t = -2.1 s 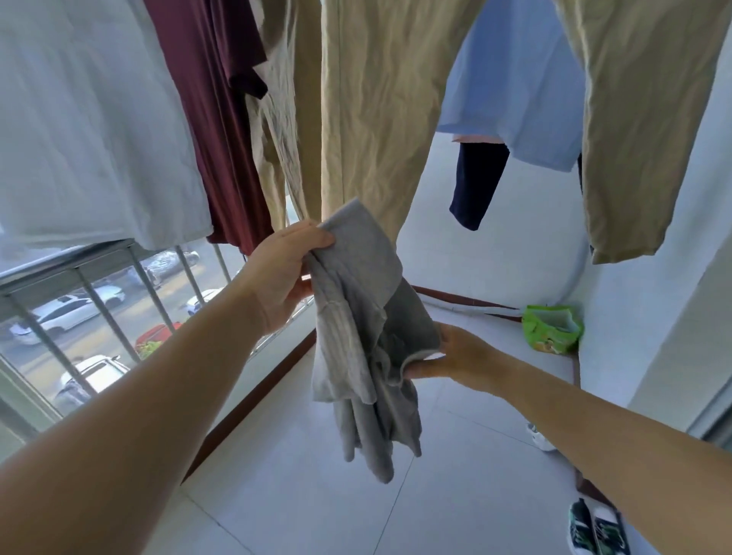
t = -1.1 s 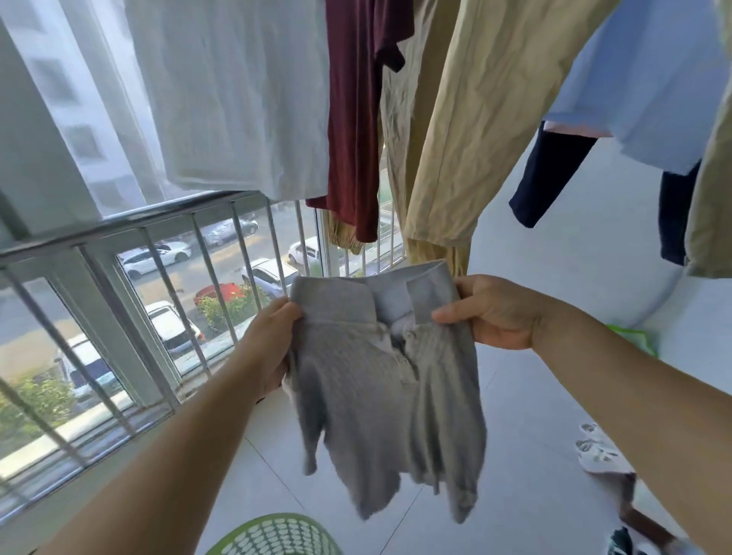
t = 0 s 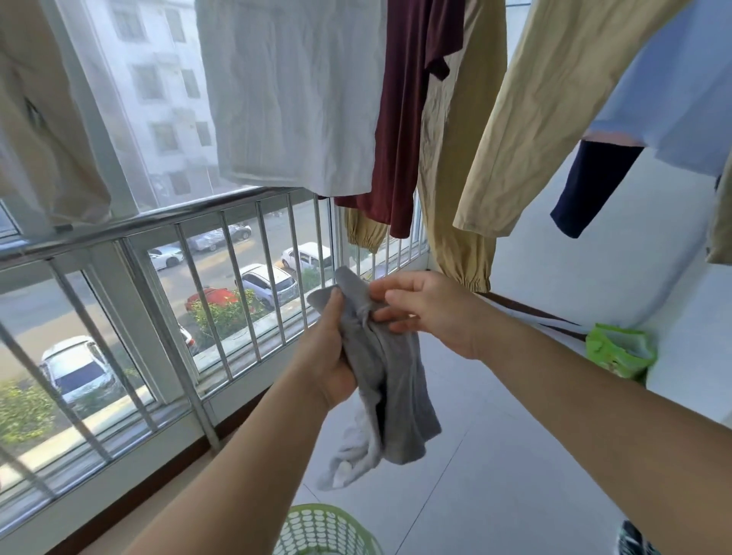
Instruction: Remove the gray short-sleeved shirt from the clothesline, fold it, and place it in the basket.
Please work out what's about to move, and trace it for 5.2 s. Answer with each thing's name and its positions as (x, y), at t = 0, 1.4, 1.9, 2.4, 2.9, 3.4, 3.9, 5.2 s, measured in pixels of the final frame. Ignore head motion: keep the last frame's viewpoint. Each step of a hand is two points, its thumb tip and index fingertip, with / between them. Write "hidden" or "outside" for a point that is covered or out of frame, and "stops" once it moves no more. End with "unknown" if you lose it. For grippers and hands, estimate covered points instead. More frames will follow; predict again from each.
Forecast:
gray short-sleeved shirt: (383, 372) (385, 349) (391, 365) (401, 355) (399, 380) (391, 355) (368, 368) (245, 508)
left hand: (347, 287)/(385, 305) (338, 295)/(350, 303) (323, 293)/(332, 301) (355, 297)/(366, 309) (351, 301)/(369, 314) (348, 297)/(369, 314) (326, 300)/(358, 301) (253, 496)/(252, 476)
right hand: (384, 294)/(367, 291) (422, 276)/(427, 277) (410, 292)/(424, 304) (406, 275)/(429, 295) (370, 329)/(383, 305) (388, 278)/(406, 306) (349, 308)/(352, 304) (310, 476)/(323, 479)

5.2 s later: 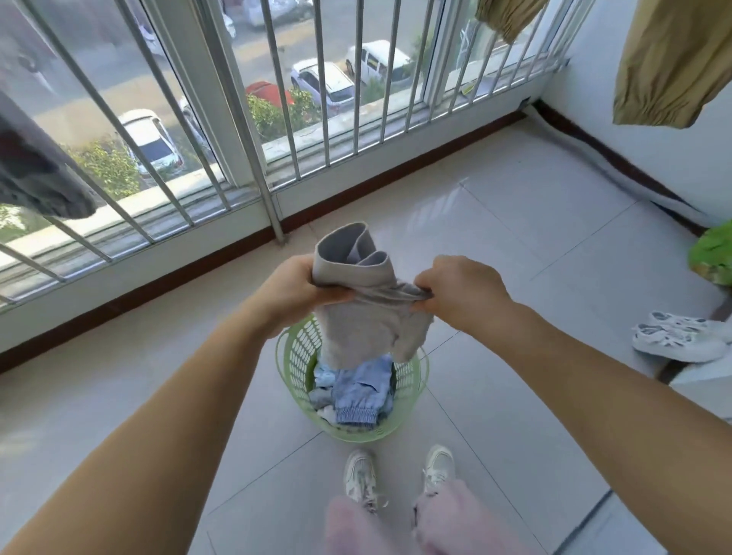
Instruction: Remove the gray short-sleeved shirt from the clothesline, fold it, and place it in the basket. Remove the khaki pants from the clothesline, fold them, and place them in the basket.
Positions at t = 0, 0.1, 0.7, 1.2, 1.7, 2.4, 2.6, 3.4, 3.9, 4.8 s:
gray short-sleeved shirt: (366, 303) (362, 300) (349, 304) (326, 310) (331, 360) (332, 349) (339, 345) (339, 345) hidden hidden
left hand: (357, 293)/(358, 273) (356, 297)/(355, 278) (344, 312)/(339, 316) (317, 323)/(324, 318) (322, 387)/(328, 386) (334, 375)/(326, 362) (346, 359)/(340, 344) (508, 178)/(518, 144) outside unknown
right hand: (412, 291)/(424, 297) (410, 289)/(426, 300) (371, 322)/(371, 315) (347, 321)/(338, 313) (346, 390)/(340, 390) (355, 363)/(356, 353) (361, 351)/(361, 340) (525, 168)/(527, 149) outside unknown

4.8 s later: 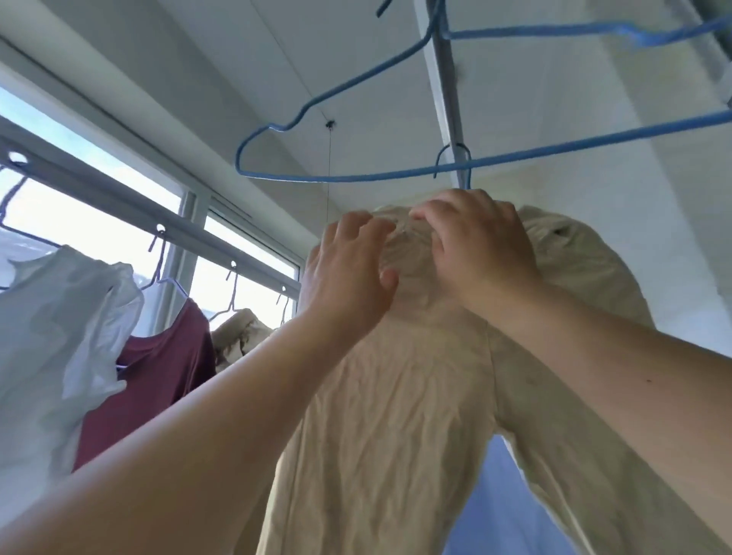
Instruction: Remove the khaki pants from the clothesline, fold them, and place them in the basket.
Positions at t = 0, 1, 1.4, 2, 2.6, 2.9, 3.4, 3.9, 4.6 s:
khaki pants: (469, 378) (485, 374) (471, 373) (484, 389) (493, 463) (450, 548) outside outside outside
blue wire hanger: (463, 181) (437, 205) (439, 197) (420, 198) (412, 245) (412, 245) hidden hidden hidden
left hand: (395, 261)/(394, 217) (430, 231)/(400, 238) (400, 232)/(379, 241) (396, 262)/(351, 275) (433, 321)/(393, 323) (431, 384)/(394, 376) outside outside unknown
right hand: (435, 224)/(410, 201) (423, 216)/(428, 202) (420, 195)/(436, 188) (438, 179)/(444, 173) (455, 318)/(465, 308) (480, 445)/(526, 433) outside outside unknown

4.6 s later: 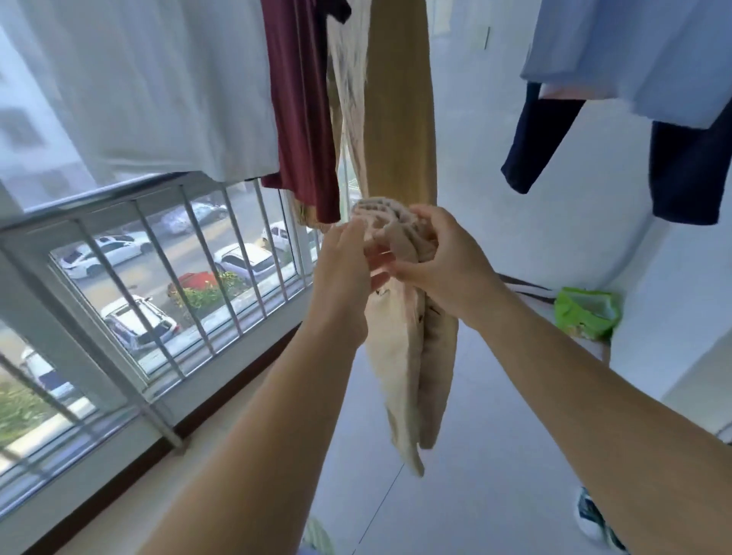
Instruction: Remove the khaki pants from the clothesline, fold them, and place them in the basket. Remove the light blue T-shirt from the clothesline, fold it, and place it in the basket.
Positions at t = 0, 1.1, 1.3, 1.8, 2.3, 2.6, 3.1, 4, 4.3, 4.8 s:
khaki pants: (406, 326) outside outside outside outside outside outside outside outside hidden
left hand: (361, 225)/(381, 225) (65, 548)/(75, 500) outside/(61, 519) outside outside outside outside outside/(279, 536) (314, 482)/(311, 452) (423, 304)/(413, 273)
right hand: (375, 259)/(399, 203) (132, 509)/(131, 499) (113, 519)/(107, 511) outside outside outside/(257, 553) outside (287, 551)/(280, 549) (326, 463)/(317, 458) (444, 298)/(436, 290)

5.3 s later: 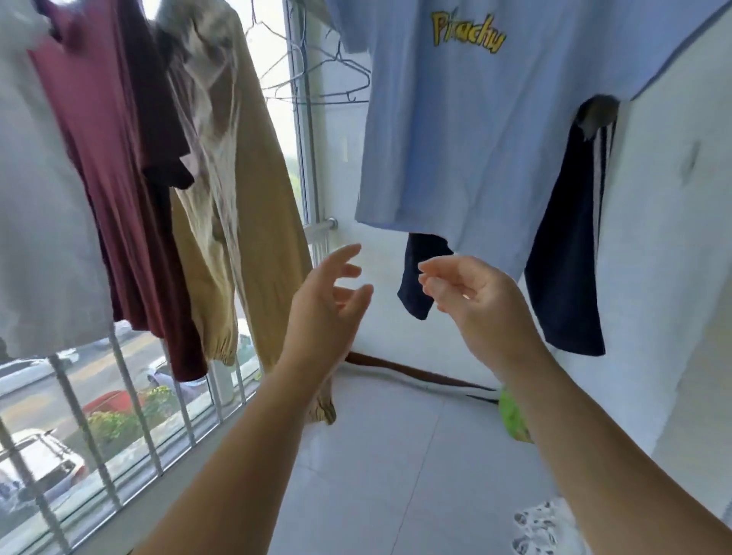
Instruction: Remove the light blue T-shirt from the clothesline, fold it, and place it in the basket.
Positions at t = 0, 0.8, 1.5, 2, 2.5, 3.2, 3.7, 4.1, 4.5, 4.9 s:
light blue Pikachu T-shirt: (475, 114) (475, 114) (485, 86) (483, 73) (488, 74) (475, 80) (478, 81) (467, 82) (473, 86) (449, 86)
left hand: (372, 284)/(359, 242) outside outside outside outside outside outside outside outside outside
right hand: (426, 276)/(415, 265) outside outside outside outside outside outside outside outside unknown

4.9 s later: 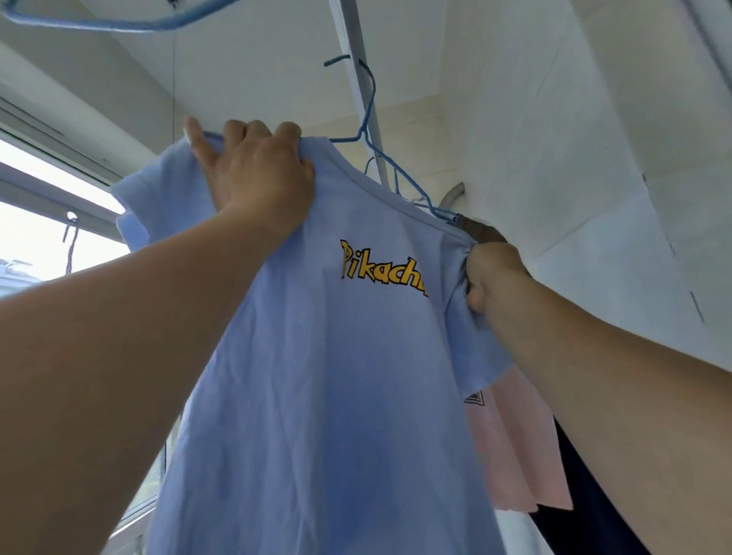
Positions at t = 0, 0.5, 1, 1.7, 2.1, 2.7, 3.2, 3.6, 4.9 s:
light blue Pikachu T-shirt: (332, 355) (455, 486) outside outside outside hidden hidden hidden hidden
blue wire hanger: (364, 143) (387, 149) (387, 149) hidden hidden hidden hidden hidden hidden
left hand: (294, 149)/(284, 142) (335, 274)/(336, 279) (403, 507)/(377, 489) outside outside outside unknown

